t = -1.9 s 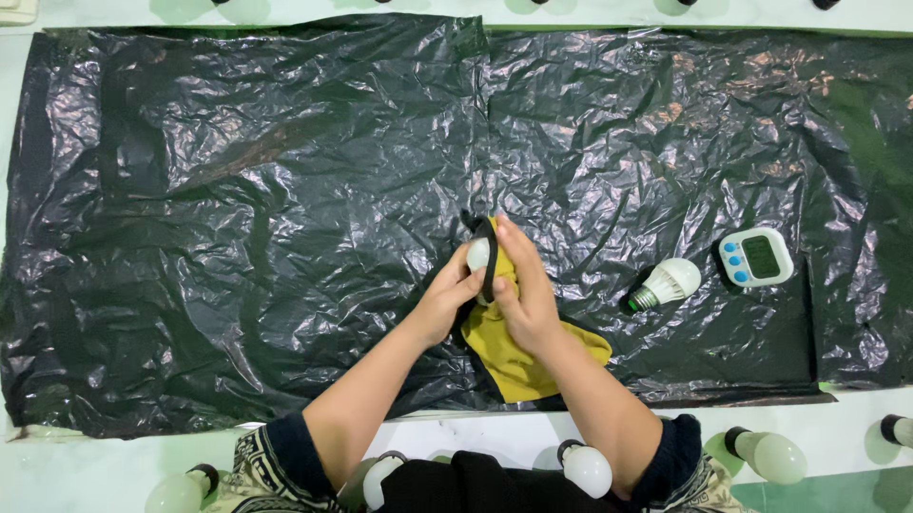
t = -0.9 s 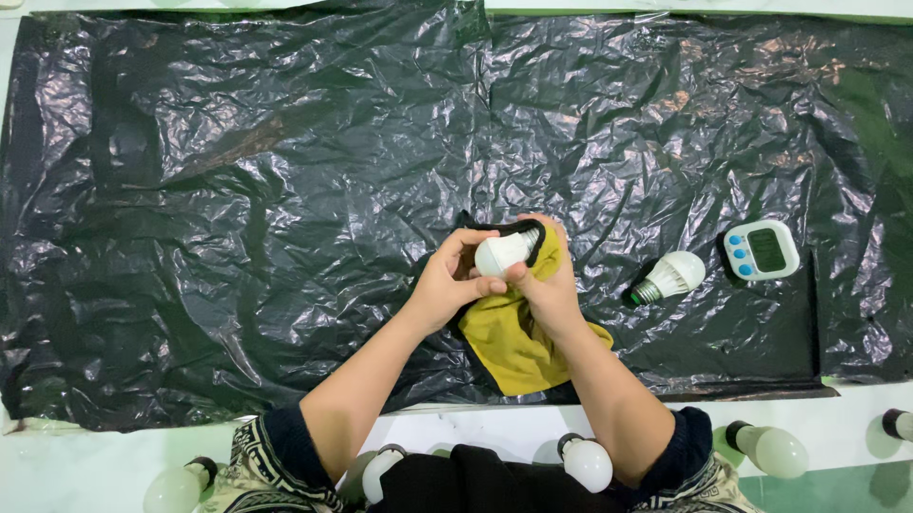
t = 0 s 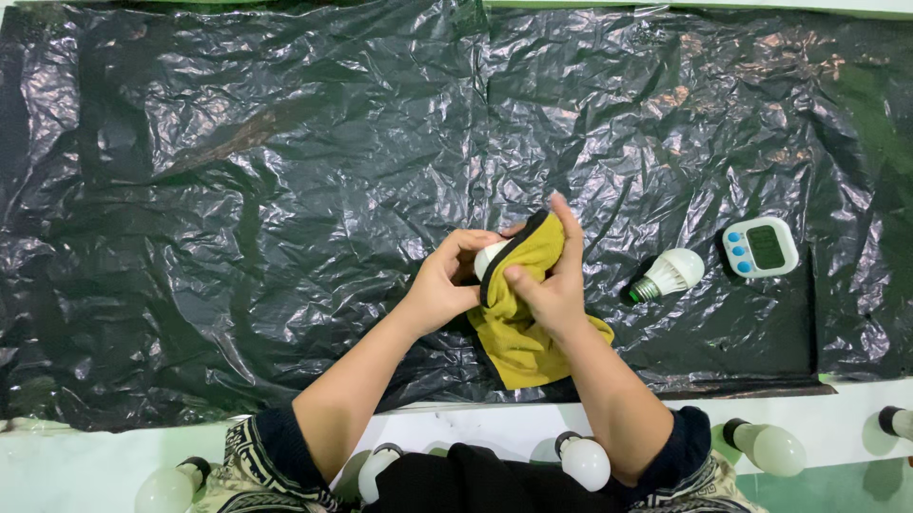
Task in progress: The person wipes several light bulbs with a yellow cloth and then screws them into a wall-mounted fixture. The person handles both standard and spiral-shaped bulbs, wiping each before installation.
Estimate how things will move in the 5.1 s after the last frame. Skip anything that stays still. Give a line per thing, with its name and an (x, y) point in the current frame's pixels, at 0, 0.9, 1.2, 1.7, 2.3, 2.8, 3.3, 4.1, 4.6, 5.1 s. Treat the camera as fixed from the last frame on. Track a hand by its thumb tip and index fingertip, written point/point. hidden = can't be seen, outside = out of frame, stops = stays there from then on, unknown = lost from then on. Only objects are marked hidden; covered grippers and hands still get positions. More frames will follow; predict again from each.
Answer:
small white bulb with silver base: (491, 259) (491, 235) (497, 241) (497, 249) (497, 241) (496, 255) stops
yellow cloth with dark trim: (524, 311) (540, 299) (528, 312) (527, 312) (527, 313) stops
left hand: (494, 291)/(491, 245) (484, 266)/(475, 217) (482, 258)/(484, 224) (497, 279)/(496, 244) (493, 266)/(487, 225) (497, 282)/(489, 245) (485, 277)/(501, 249) (499, 278)/(480, 229) (498, 279)/(469, 215) (500, 283)/(489, 239)
right hand: (513, 268)/(548, 210) (617, 222)/(585, 204) (539, 235)/(556, 192) (524, 245)/(536, 206) (520, 252)/(523, 213) (518, 244)/(525, 227) (516, 237)/(527, 223) (523, 237)/(523, 226) (527, 235)/(525, 221) (516, 244)/(527, 232)

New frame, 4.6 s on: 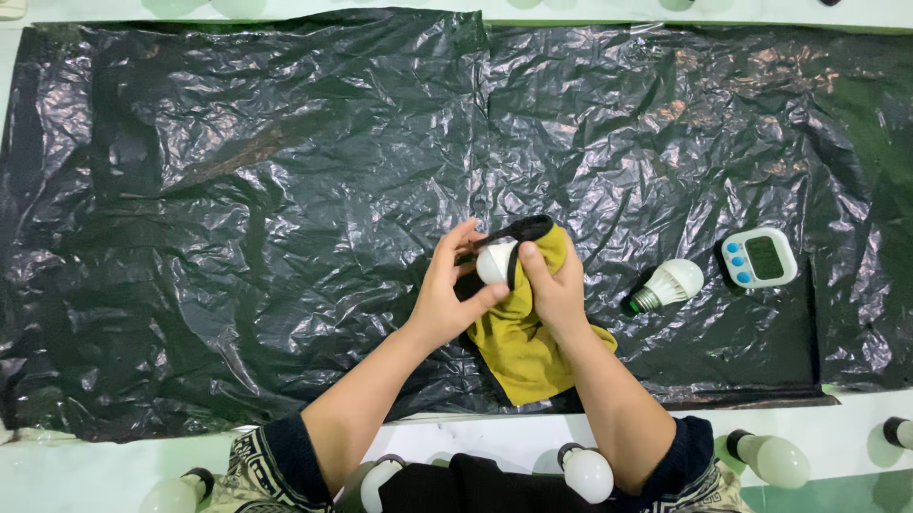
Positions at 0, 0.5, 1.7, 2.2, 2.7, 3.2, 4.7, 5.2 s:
small white bulb with silver base: (496, 262) (494, 264) (497, 276) (491, 261) (498, 249) (519, 288) (548, 358) (548, 358)
ribbed white bulb with green tip: (668, 286) (668, 286) (668, 286) (668, 286) (668, 286) (668, 286) (648, 259) (518, 271)
yellow cloth with dark trim: (525, 325) (525, 329) (526, 333) (526, 335) (533, 317) (530, 340) (611, 341) (579, 350)
left hand: (500, 291)/(472, 228) (502, 294)/(491, 251) (506, 304)/(496, 260) (496, 291)/(491, 244) (495, 280)/(473, 238) (506, 311)/(513, 281) (502, 284)/(503, 270) (508, 297)/(502, 257)
right hand: (529, 247)/(526, 233) (518, 255)/(529, 244) (525, 250)/(527, 244) (501, 271)/(524, 242) (591, 242)/(591, 220) (539, 234)/(538, 259) (631, 270)/(673, 245) (577, 268)/(566, 237)

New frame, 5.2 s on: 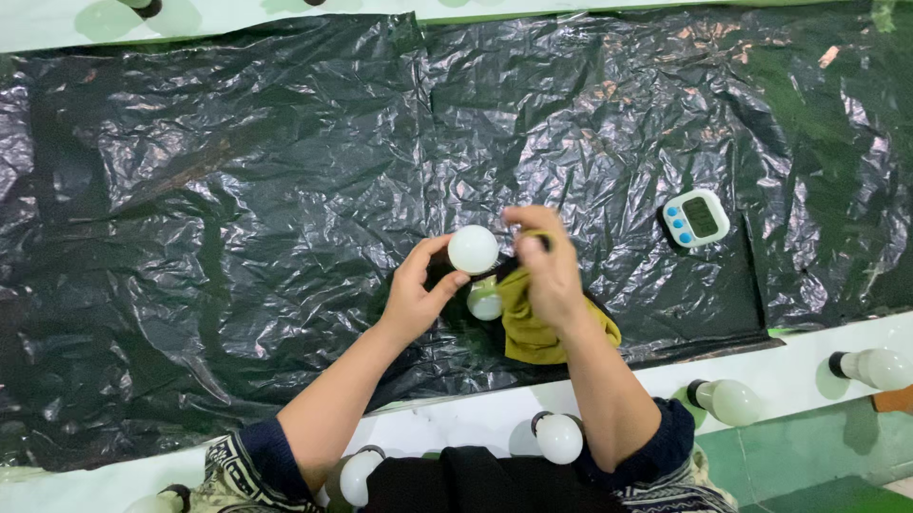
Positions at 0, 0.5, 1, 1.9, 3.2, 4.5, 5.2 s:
ribbed white bulb with green tip: (472, 251) (461, 257) (452, 274) (450, 269) (468, 272) (446, 265) (469, 279)
yellow cloth with dark trim: (534, 316) (534, 291) (552, 284) (554, 284) (525, 313) (519, 300) (520, 315)
left hand: (465, 277)/(457, 240) (455, 280)/(445, 239) (462, 291)/(457, 255) (461, 290)/(451, 240) (483, 305)/(467, 246) (442, 283)/(454, 248) (481, 301)/(475, 258)
right hand: (522, 239)/(510, 212) (537, 225)/(569, 210) (474, 273)/(457, 247) (468, 265)/(467, 236) (501, 241)/(488, 252) (461, 281)/(480, 229) (480, 267)/(490, 247)

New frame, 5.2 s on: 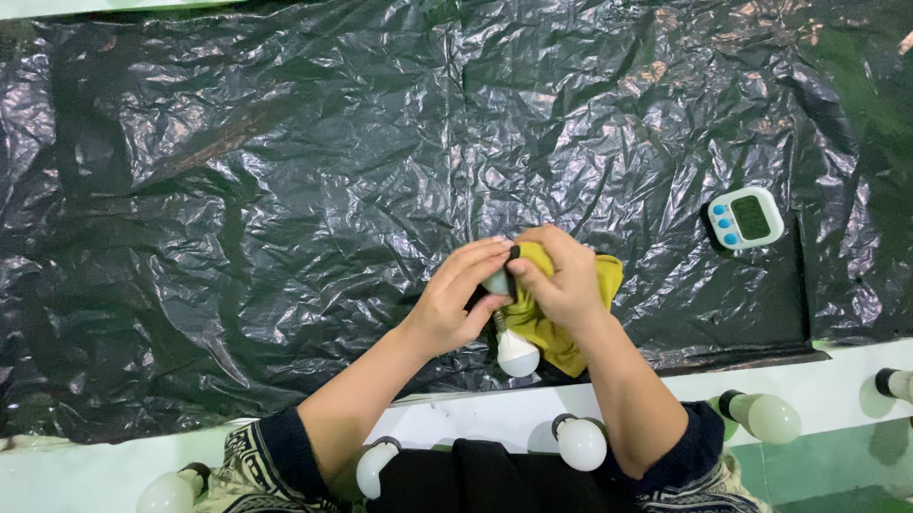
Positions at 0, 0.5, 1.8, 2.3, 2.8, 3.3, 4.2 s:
yellow cloth with dark trim: (549, 316) (551, 314) (551, 303) (554, 301) (586, 304) (570, 310) (545, 289)
left hand: (509, 300)/(506, 256) (504, 291)/(494, 237) (501, 290)/(503, 254) (494, 279)/(484, 253) (499, 292)/(487, 246) (496, 278)/(481, 254) (499, 288)/(496, 241)
right hand: (509, 264)/(520, 242) (514, 286)/(528, 246) (539, 227)/(547, 209) (503, 252)/(532, 244) (503, 287)/(507, 234) (523, 260)/(512, 230) (551, 239)/(542, 241)

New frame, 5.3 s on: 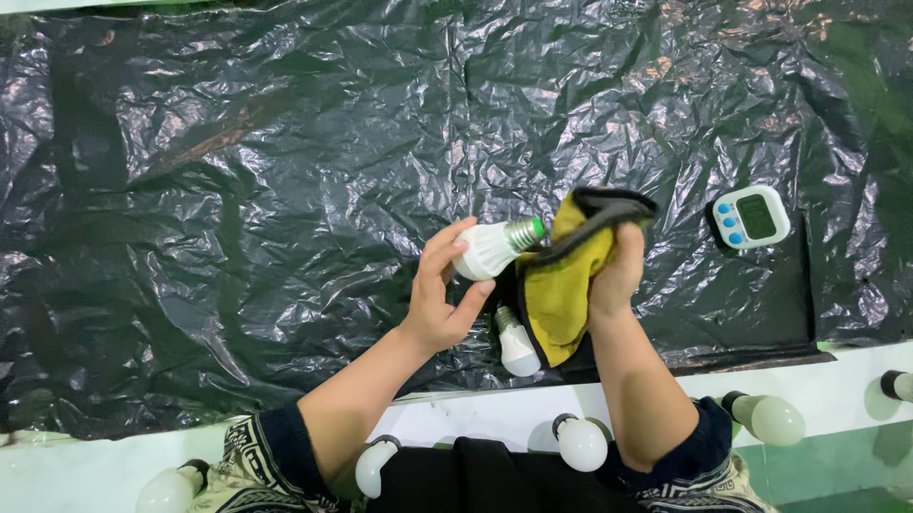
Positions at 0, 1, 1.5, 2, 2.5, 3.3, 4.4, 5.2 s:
ribbed white bulb with green tip: (494, 247) (495, 262) (493, 245) (498, 261) (494, 234) (500, 244) (502, 266) (505, 278)
yellow cloth with dark trim: (565, 276) (540, 294) (557, 276) (542, 309) (549, 276) (547, 296) (539, 294) (542, 302)
left hand: (487, 282)/(464, 241) (497, 294)/(495, 260) (495, 277)/(469, 235) (490, 287)/(477, 257) (486, 264)/(466, 222) (492, 277)/(471, 235) (506, 294)/(498, 261) (501, 299)/(508, 265)
right hand: (625, 223)/(597, 197) (545, 228)/(534, 245) (592, 222)/(584, 197) (511, 268)/(505, 233) (583, 224)/(609, 175) (534, 278)/(560, 234) (554, 223)/(513, 237) (533, 239)/(530, 236)

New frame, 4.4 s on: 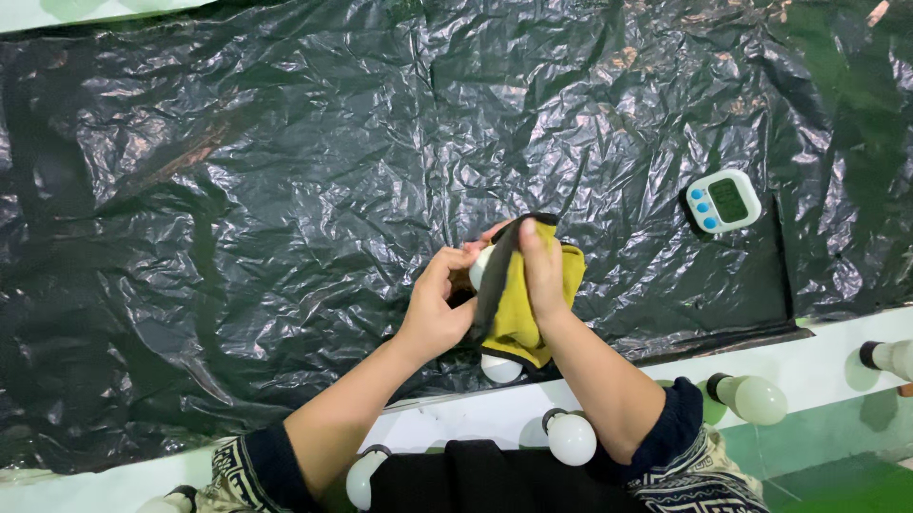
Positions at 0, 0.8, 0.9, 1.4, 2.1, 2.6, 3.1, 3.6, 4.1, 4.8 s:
ribbed white bulb with green tip: (482, 266) (484, 279) (478, 265) (439, 247) (457, 238) (503, 207) (553, 177) outside outside outside
yellow cloth with dark trim: (521, 292) (524, 299) (520, 290) (486, 295) (508, 312) (504, 298) (492, 270) stops
white digital timer with blue buttons: (723, 201) (723, 201) (723, 201) (723, 201) (723, 201) (723, 201) (723, 201) (740, 202) (682, 64) (675, 43)
left hand: (488, 294)/(478, 262) (482, 300)/(486, 266) (474, 295)/(491, 281) (429, 255)/(427, 228) (471, 315)/(432, 225) (476, 291)/(440, 236) (481, 259)/(461, 232) (762, 242)/(806, 138) (740, 49)/outside outside
right hand: (530, 221)/(490, 237) (509, 238)/(507, 235) (505, 210)/(506, 226) (467, 248)/(461, 225) (457, 269)/(460, 219) (488, 237)/(495, 184) (547, 212)/(560, 135) outside outside outside

